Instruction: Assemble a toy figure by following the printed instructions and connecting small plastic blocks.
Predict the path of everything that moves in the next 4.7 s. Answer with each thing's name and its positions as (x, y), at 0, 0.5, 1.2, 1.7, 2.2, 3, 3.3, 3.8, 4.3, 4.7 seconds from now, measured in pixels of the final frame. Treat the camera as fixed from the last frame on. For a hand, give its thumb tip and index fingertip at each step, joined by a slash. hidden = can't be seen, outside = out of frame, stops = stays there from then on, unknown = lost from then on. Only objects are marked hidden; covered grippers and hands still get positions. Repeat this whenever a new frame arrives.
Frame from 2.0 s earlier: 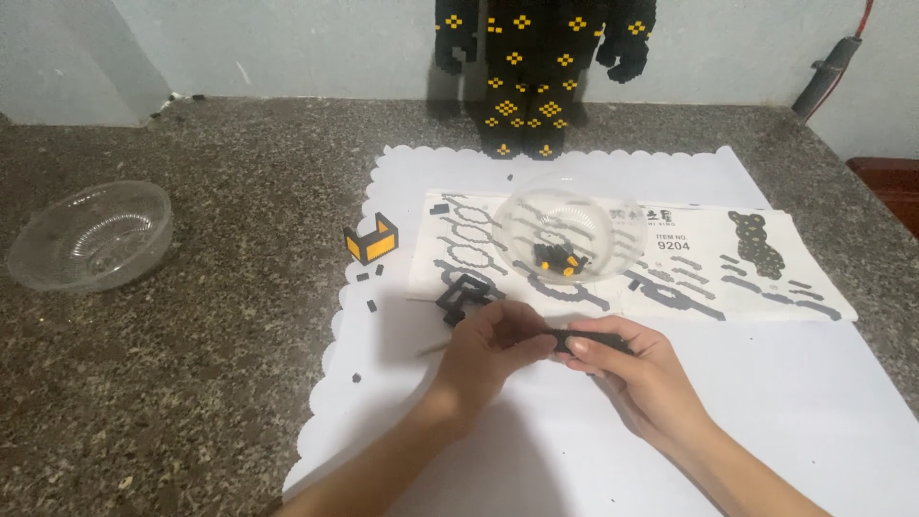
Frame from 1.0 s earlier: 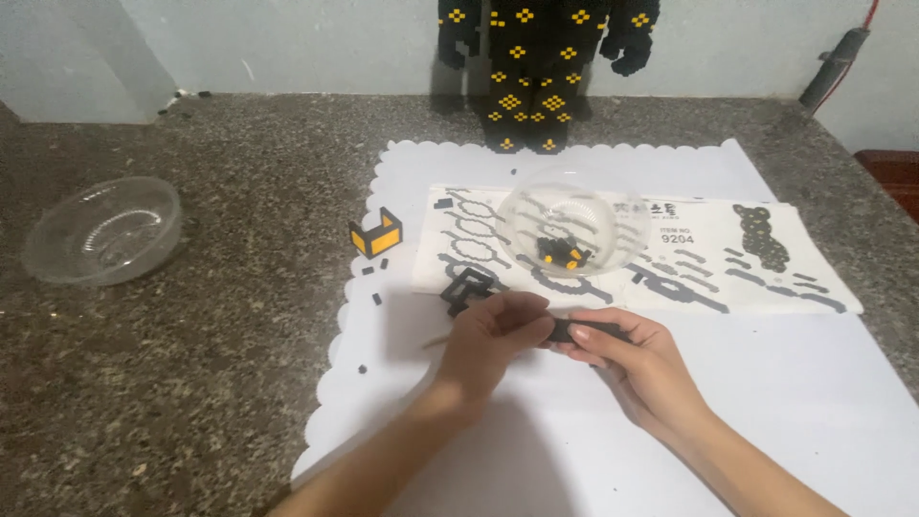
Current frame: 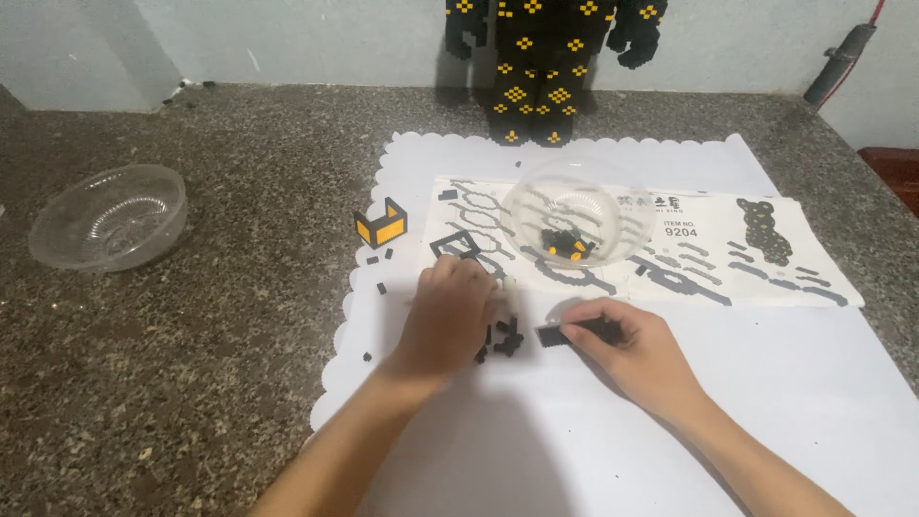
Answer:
long black block strip: (577, 333) (579, 340) (563, 341) (565, 348) (560, 352) (569, 344) (568, 346) (562, 317) (592, 295) (592, 296)
small white plastic mallet: (500, 294) (502, 275) (543, 314) (554, 322) (546, 305) (529, 310) (446, 325) (446, 325) (528, 328) (512, 304)
left hand: (490, 297)/(484, 295) (508, 271)/(510, 280) (539, 320)/(541, 315) (556, 319)/(555, 332) (546, 307)/(542, 312) (518, 302)/(526, 302) (557, 340)/(559, 334) (556, 321)/(554, 312) (513, 341)/(519, 332) (516, 343)/(527, 335)
right hand: (561, 331)/(555, 315) (566, 344)/(558, 324) (588, 350)/(577, 319) (580, 349)/(566, 321) (587, 354)/(575, 322) (598, 331)/(594, 284) (595, 332)/(593, 285) (574, 350)/(565, 317) (591, 322)/(585, 300) (590, 320)/(586, 302)

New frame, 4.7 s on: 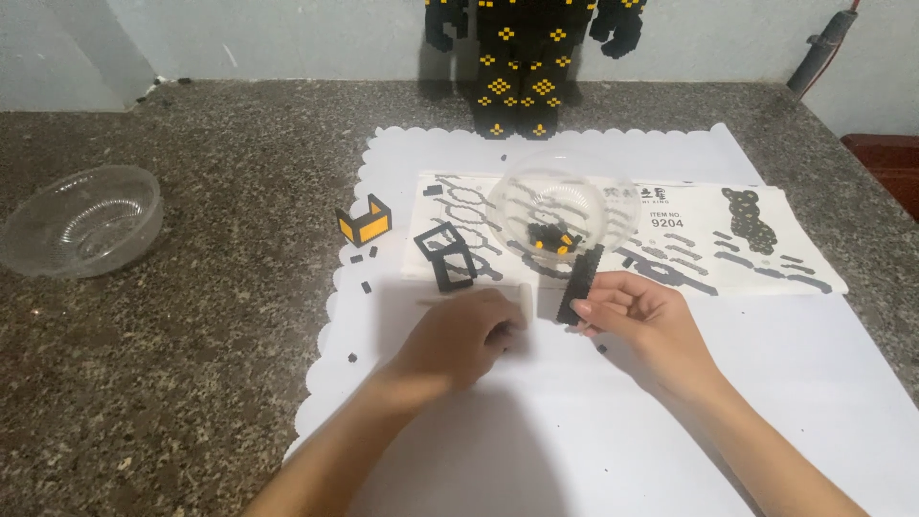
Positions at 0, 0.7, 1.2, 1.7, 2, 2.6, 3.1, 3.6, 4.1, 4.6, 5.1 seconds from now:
long black block strip: (579, 286) (580, 284) (606, 263) (618, 259) (616, 260) (610, 263) (608, 265) (611, 266) (599, 271) stops
small black block cluster: hidden hidden (470, 272) (466, 277) (464, 280) (460, 286) (461, 288) (477, 283) (503, 295) (528, 306) (541, 308)
left hand: (505, 335)/(515, 327) (511, 304)/(525, 292) (461, 278)/(489, 270) (455, 291)/(485, 283) (456, 285)/(484, 279) (451, 273)/(474, 274) (439, 266)/(469, 262) (483, 299)/(497, 269) (516, 304)/(525, 287) (527, 315)/(536, 301) (542, 323)/(549, 304)
right hand: (578, 310)/(573, 292) (579, 308)/(574, 291) (606, 282)/(603, 270) (618, 275)/(613, 266) (616, 276)/(611, 268) (613, 281)/(608, 271) (610, 283)/(603, 270) (615, 286)/(609, 271) (607, 288)/(598, 277) (596, 289)/(586, 278) (595, 291)/(585, 279)

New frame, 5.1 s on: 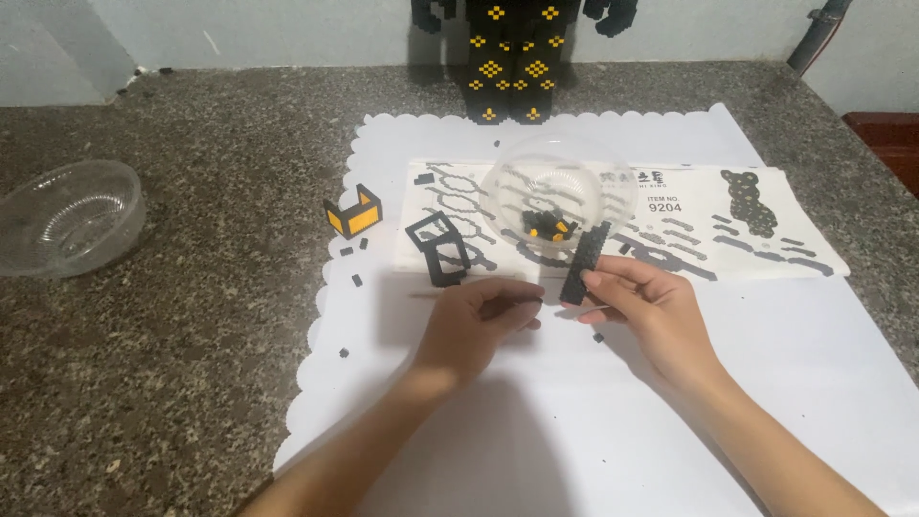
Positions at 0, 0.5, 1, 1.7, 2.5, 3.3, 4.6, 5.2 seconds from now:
long black block strip: (584, 263) (582, 263) (541, 305) (536, 305) (536, 317) stops
small white plastic mallet: (428, 296) (428, 296) (506, 290) (419, 290) stops
small black block cluster: (533, 299) (535, 301) hidden hidden hidden (559, 290) (549, 295) (549, 297)
left hand: (534, 313)/(541, 294) (535, 312)/(540, 298) (492, 287)/(503, 279) (488, 324)/(496, 320) (527, 297)/(536, 290) (542, 308)/(549, 293) (540, 297)/(539, 282) (542, 302)/(543, 289)
right hand: (588, 280)/(577, 268) (590, 281)/(581, 271) (556, 325)/(547, 289) (554, 325)/(553, 288) (549, 311)/(534, 291) (566, 301)/(557, 290) (559, 310)/(549, 295) (554, 313)/(543, 295)

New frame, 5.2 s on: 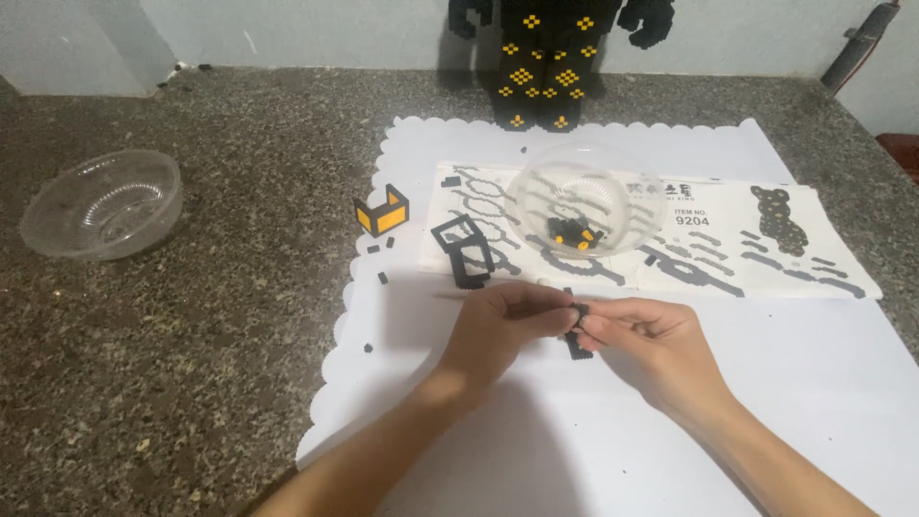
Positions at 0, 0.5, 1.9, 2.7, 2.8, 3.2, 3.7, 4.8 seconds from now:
small black block cluster: (580, 310) (499, 234) hidden hidden (529, 282) (540, 296) stops
left hand: (573, 315)/(574, 302) (503, 240)/(507, 235) (358, 244)/(348, 214) (530, 278)/(526, 263) (537, 291)/(532, 272) (535, 293)/(533, 279) (534, 295)/(533, 282) (537, 292)/(540, 291)
right hand: (585, 326)/(573, 308) (589, 296)/(583, 282) (541, 365)/(519, 356) (547, 297)/(537, 278) (540, 305)/(540, 282) (551, 310)/(543, 288) (554, 304)/(546, 284) (565, 308)/(552, 286)

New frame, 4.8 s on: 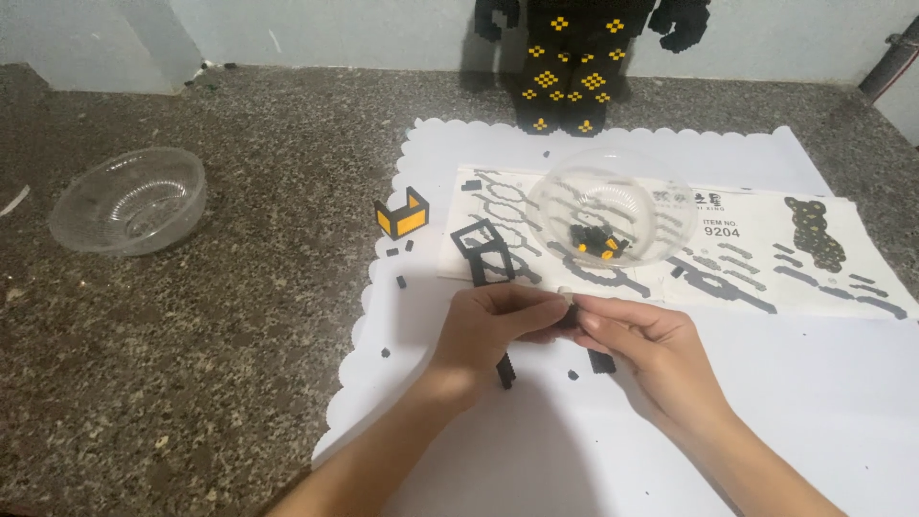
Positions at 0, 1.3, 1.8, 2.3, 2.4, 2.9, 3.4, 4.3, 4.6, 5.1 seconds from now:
small white plastic mallet: (457, 280) (457, 280) (457, 280) (457, 280) (470, 284) (533, 300) (547, 321) (555, 335) (549, 338) (542, 343)
small black block cluster: (569, 314) (569, 322) (566, 324) (571, 320) (568, 317) (545, 364) (550, 352) stops
left hand: (562, 307)/(564, 305) (564, 310)/(557, 315) (562, 313)/(558, 318) (567, 324)/(563, 316) (559, 312)/(561, 310) (512, 302)/(519, 296) (540, 334)/(550, 330) (548, 337)/(546, 341) (545, 340)/(543, 348) (542, 341)/(534, 349)
right hand: (589, 323)/(576, 300) (589, 328)/(575, 306) (582, 331)/(571, 310) (572, 342)/(564, 306) (573, 333)/(564, 299) (562, 358)/(543, 344) (562, 366)/(563, 328) (564, 357)/(557, 319) (563, 365)/(560, 320) (562, 365)/(557, 321)

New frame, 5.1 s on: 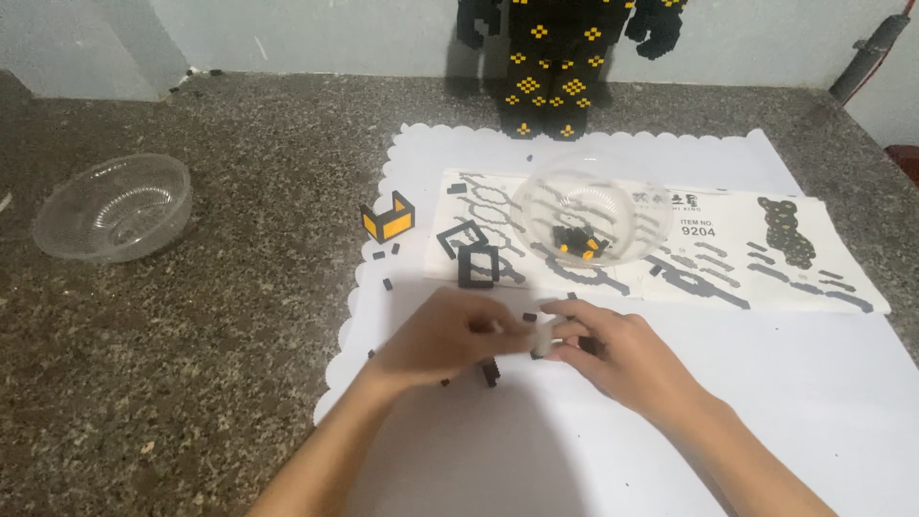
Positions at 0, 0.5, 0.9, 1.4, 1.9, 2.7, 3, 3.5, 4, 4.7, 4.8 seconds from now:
long black block strip: (587, 342) (587, 342) (587, 342) (590, 319) (587, 301) (585, 289) (589, 288) stops
small white plastic mallet: (528, 335) (501, 300) (422, 315) stops
small black block cluster: (540, 350) (559, 323) (551, 311) (526, 290) (531, 299) (545, 311) (547, 307) stops
left hand: (529, 334)/(522, 343) (493, 300)/(494, 292) (553, 327)/(551, 306) (531, 302)/(534, 280) (537, 309)/(535, 292) (550, 324)/(548, 300) (544, 321)/(540, 294) (541, 320)/(540, 307) stops
right hand: (549, 358)/(544, 315) (555, 339)/(549, 314) (558, 332)/(557, 301) (576, 333)/(586, 293) (591, 299)/(593, 277) (597, 294)/(591, 279) (578, 307)/(575, 310) stops

